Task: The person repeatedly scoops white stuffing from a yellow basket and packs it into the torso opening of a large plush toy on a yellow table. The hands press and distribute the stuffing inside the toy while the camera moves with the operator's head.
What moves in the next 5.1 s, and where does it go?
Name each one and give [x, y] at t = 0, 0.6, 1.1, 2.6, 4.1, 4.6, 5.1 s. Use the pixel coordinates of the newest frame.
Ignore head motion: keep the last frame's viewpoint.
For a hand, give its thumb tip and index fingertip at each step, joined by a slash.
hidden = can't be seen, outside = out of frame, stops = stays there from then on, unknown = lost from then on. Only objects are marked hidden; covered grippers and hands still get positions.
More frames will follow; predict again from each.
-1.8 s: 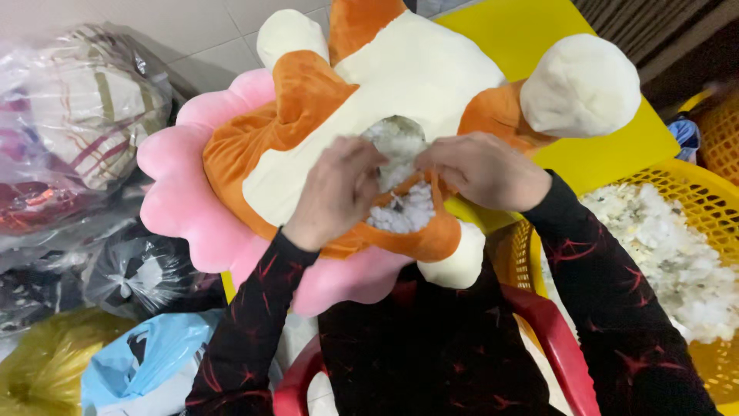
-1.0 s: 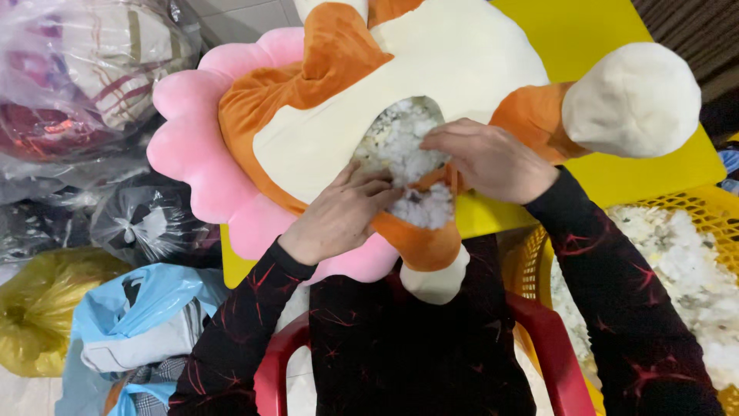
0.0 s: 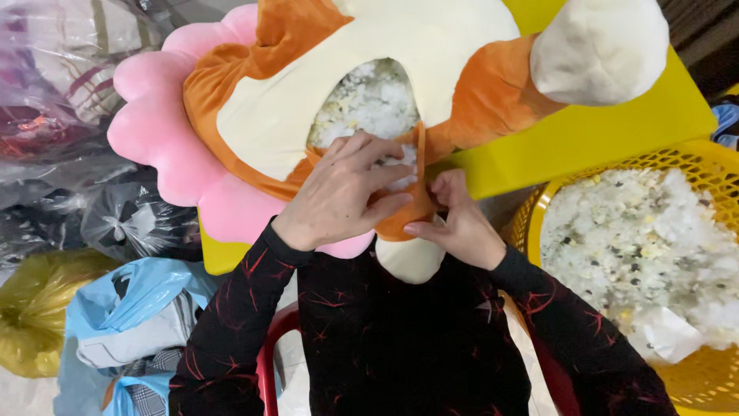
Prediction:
orange and cream plush toy with pink mane: [346, 72] [368, 70] [399, 60] [399, 60] [330, 60] stops
clump of white stuffing: hidden hidden hidden [670, 272] [365, 68] [369, 59] hidden
left hand: [401, 198]/[404, 172] [414, 199]/[409, 186] [610, 290]/[623, 263] [646, 272]/[668, 249] [349, 131]/[357, 78] [365, 108]/[363, 103] [375, 119]/[361, 71]
right hand: [411, 224]/[435, 182] [461, 249]/[463, 213] [586, 284]/[619, 247] [707, 283]/[729, 267] [399, 93]/[389, 53] [400, 97]/[389, 81] [388, 99]/[356, 58]

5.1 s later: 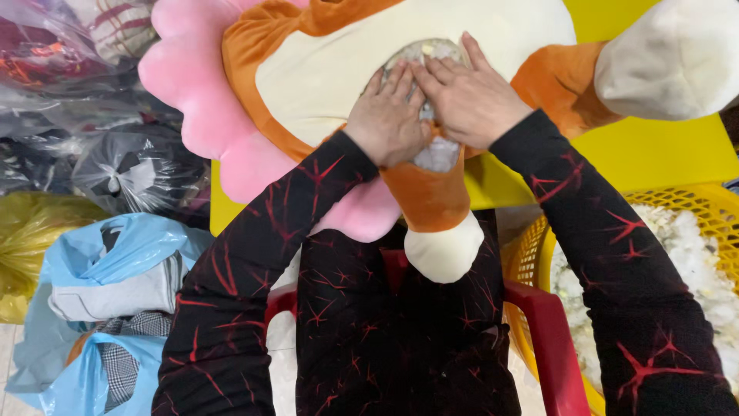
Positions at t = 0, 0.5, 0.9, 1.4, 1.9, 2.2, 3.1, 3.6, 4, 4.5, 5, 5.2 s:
orange and cream plush toy with pink mane: [395, 52] [401, 49] [397, 52] [396, 70] [404, 56] [396, 51] [408, 50] [400, 64] [408, 53] [403, 62] [419, 42] [434, 50]
left hand: [425, 121]/[420, 72] [415, 109]/[430, 63] [380, 158]/[402, 102] [368, 130]/[387, 115] [417, 125]/[424, 87] [412, 106]/[406, 66] [432, 118]/[442, 85] [428, 79]/[429, 59] [388, 154]/[430, 112] [366, 133]/[380, 128] [369, 153]/[401, 119] [413, 189]/[434, 157]
right hand: [444, 104]/[422, 57] [484, 108]/[447, 78] [471, 132]/[445, 100] [473, 145]/[476, 131] [462, 102]/[446, 80] [420, 81]/[416, 68] [514, 55]/[516, 30] [480, 93]/[504, 45] [481, 138]/[451, 91] [475, 155]/[468, 132] [503, 173]/[485, 121] [626, 250]/[626, 219]

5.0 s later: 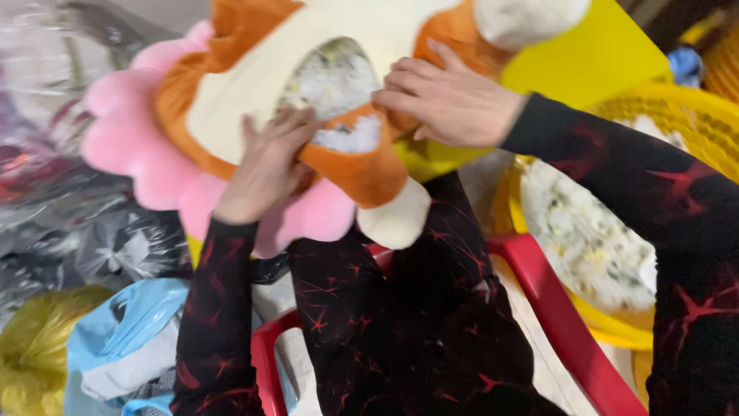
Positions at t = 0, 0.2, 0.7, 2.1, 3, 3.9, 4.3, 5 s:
orange and cream plush toy with pink mane: [312, 52] [329, 54] [329, 54] [329, 54] [329, 54] [300, 60] [305, 69] [316, 71]
clump of white stuffing: hidden hidden hidden [671, 212] [611, 120] [321, 77] hidden hidden
left hand: [299, 165]/[316, 126] [337, 185]/[343, 151] [487, 234]/[501, 221] [630, 246]/[637, 178] [517, 240]/[529, 207] [351, 149]/[332, 87] [336, 121]/[336, 102] [372, 113]/[368, 126]
right hand: [425, 144]/[389, 103] [567, 178]/[558, 150] [528, 252]/[531, 202] [680, 222]/[687, 205] [611, 143]/[628, 116] [389, 141]/[336, 81] [385, 113]/[387, 109] [399, 115]/[355, 71]

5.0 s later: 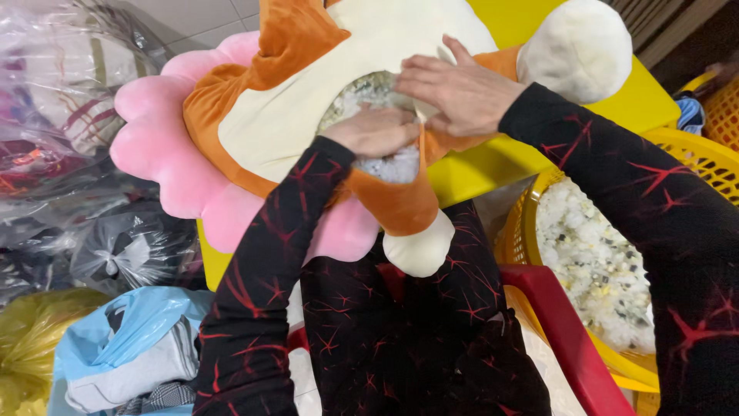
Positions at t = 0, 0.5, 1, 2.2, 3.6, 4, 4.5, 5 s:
orange and cream plush toy with pink mane: [352, 83] [341, 78] [339, 79] [347, 82] [346, 87] [341, 76] [341, 86] [331, 83]
left hand: [412, 128]/[403, 139] [346, 117]/[347, 91] [338, 122]/[341, 107] [406, 130]/[400, 91] [331, 171]/[338, 163] [321, 170]/[333, 129] [281, 93]/[279, 92] [302, 53]/[270, 16]
right hand: [436, 131]/[396, 86] [420, 135]/[406, 119] [431, 138]/[403, 119] [407, 55]/[392, 2] [425, 135]/[417, 139] [407, 123]/[386, 114] [348, 121]/[354, 96] [372, 77]/[335, 36]

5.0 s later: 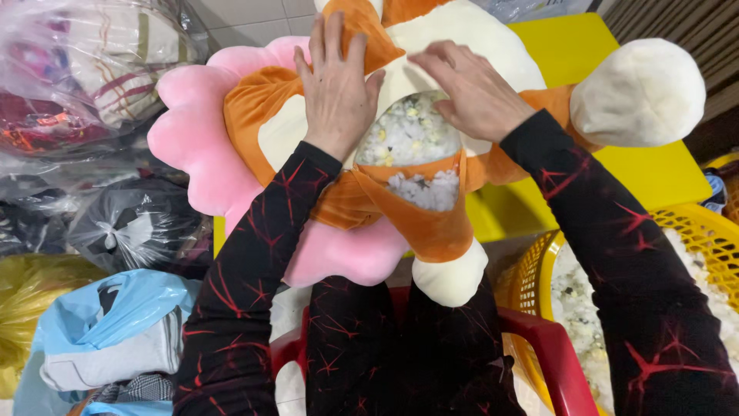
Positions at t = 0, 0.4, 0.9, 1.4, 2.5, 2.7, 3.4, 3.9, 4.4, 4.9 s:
orange and cream plush toy with pink mane: [393, 106] [403, 105] [393, 100] [408, 107] [396, 103] [394, 96] [391, 109] [387, 108] [394, 99] [404, 109]
left hand: [379, 76]/[359, 37] [383, 89]/[321, 16] [371, 96]/[310, 26] [444, 130]/[448, 35] [374, 180]/[387, 167] [363, 168]/[377, 161] [377, 234]/[388, 221] [369, 201]/[375, 187] [383, 159]/[385, 157] [391, 214]/[438, 183]
right hand: [441, 112]/[415, 67] [428, 84]/[403, 15] [431, 83]/[415, 14] [474, 119]/[472, 79] [459, 185]/[418, 149] [461, 185]/[433, 129] [448, 180]/[409, 152] [410, 178]/[405, 179] [449, 111]/[427, 122] [621, 218]/[617, 202]

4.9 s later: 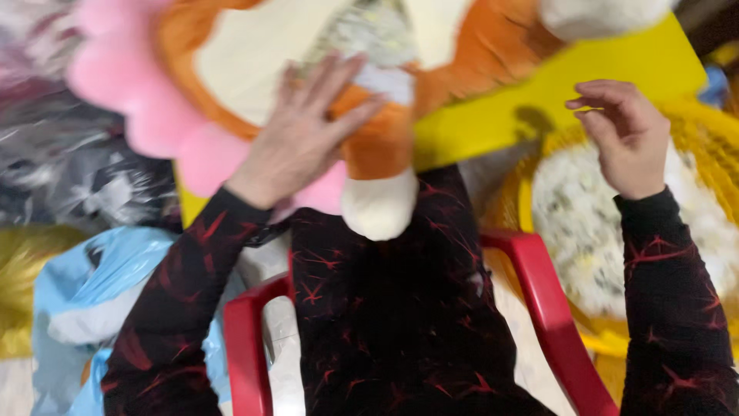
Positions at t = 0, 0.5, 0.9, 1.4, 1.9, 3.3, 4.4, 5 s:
orange and cream plush toy with pink mane: [341, 17] [346, 12] [346, 12] [346, 12] [346, 12] [291, 21] [308, 24] [319, 15]
clump of white stuffing: hidden hidden hidden [615, 216] [643, 214] [316, 43] hidden hidden
left hand: [336, 142]/[377, 97] [371, 196]/[385, 161] [520, 216]/[557, 190] [612, 197]/[608, 171] [653, 230]/[641, 196] [309, 69]/outside [285, 92]/[286, 73] [326, 123]/[333, 100]
right hand: [587, 123]/[585, 105] [538, 188]/[577, 155] [514, 208]/[515, 195] [611, 240]/[603, 218] [620, 240]/[686, 180] [340, 64]/[321, 7] [361, 92]/[342, 105] [392, 122]/[355, 75]

